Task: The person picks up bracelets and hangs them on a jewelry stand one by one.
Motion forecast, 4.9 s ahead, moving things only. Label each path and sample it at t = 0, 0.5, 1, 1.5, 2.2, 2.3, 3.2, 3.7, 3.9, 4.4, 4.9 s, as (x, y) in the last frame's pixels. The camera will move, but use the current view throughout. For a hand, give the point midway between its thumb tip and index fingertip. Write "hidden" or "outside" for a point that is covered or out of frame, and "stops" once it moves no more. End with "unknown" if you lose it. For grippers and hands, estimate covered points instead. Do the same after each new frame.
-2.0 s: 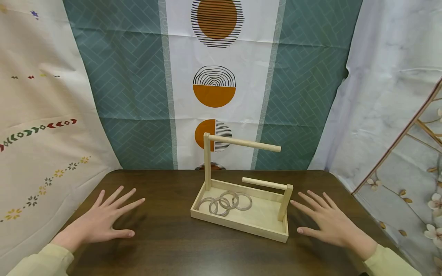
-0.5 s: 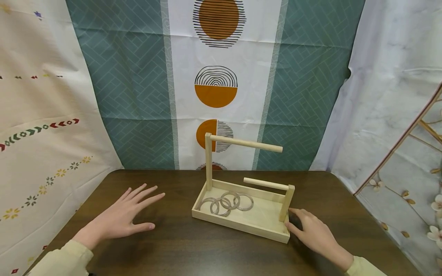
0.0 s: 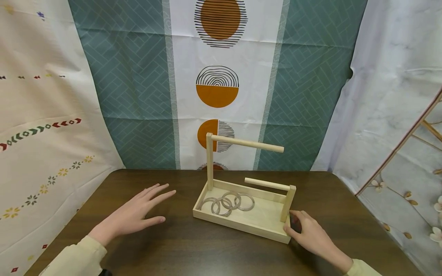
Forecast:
wooden jewelry stand: (244, 209) (243, 209) (239, 209) (234, 208) (225, 209) stops
left hand: (168, 206) (176, 205) (180, 206) (186, 205) (192, 208) (192, 209) (209, 199) (218, 203) (221, 204) (225, 209) (227, 213)
right hand: (284, 220) (285, 220) (280, 218) (276, 218) (268, 216) (268, 216) (269, 216) (268, 215) (267, 216) (268, 216) (270, 219)

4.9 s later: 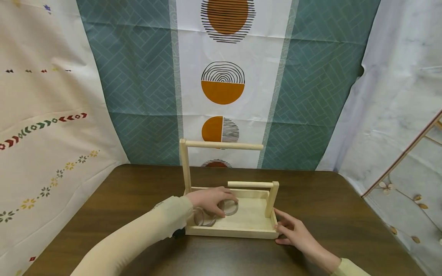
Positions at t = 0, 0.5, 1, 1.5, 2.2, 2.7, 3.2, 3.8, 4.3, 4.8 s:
pale taupe bangle: (229, 207) (229, 209) (229, 210) (229, 214) (226, 221) (225, 220) (232, 215) (234, 212) (227, 199) (225, 193)
left hand: (230, 211) (230, 213) (231, 214) (231, 213) (229, 220) (229, 221) (230, 218) (236, 209) (229, 196) (224, 191)

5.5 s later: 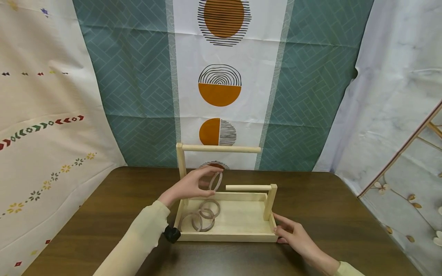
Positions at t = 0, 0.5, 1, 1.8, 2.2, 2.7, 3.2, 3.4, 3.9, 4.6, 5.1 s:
pale taupe bangle: (215, 182) (218, 183) (226, 184) (240, 182) (250, 184) (258, 187) (260, 190) (260, 191) stops
left hand: (217, 183) (219, 183) (226, 184) (241, 183) (251, 185) (258, 189) (260, 191) stops

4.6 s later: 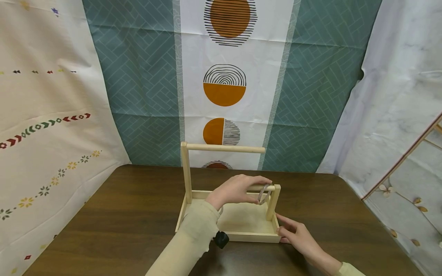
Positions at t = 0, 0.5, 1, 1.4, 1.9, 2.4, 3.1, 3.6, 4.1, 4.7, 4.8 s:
pale taupe bangle: (213, 209) (213, 209) (213, 209) (213, 209) (213, 209) (213, 209) (213, 209) (213, 208) (222, 208) (226, 208) (226, 208)
pale taupe bangle: (207, 220) (207, 220) (207, 220) (207, 220) (207, 220) (207, 220) (207, 220) (207, 220) (214, 219) (219, 218) (219, 218)
pale taupe bangle: (194, 221) (194, 221) (194, 221) (194, 221) (194, 221) (194, 221) (194, 221) (196, 221) (209, 219) (214, 220) (214, 220)
left hand: (264, 194) (264, 193) (256, 189) (244, 187) (232, 185) (223, 194) (209, 217) (213, 217) (222, 215) (225, 213) (224, 212)

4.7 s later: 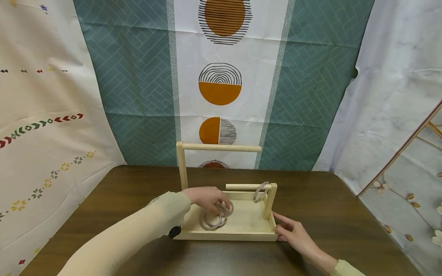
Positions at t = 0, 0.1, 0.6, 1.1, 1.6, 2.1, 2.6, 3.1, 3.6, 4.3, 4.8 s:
pale taupe bangle: (211, 220) (210, 220) (211, 220) (215, 219) (211, 216) (211, 216) (213, 207) (213, 197) (213, 186) (217, 181) (224, 183)
left hand: (222, 212) (221, 212) (214, 223) (218, 225) (214, 221) (212, 219) (215, 213) (214, 199) (214, 187) (219, 181) (226, 184)

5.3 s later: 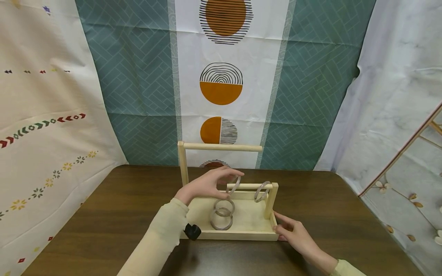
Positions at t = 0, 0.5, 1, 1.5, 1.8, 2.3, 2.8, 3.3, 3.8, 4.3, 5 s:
pale taupe bangle: (235, 186) (241, 189) (244, 190) stops
left hand: (234, 187) (240, 191) (244, 191) (245, 193) (245, 194) (244, 193) (244, 193) (244, 193) (245, 192) (237, 189) (214, 188)

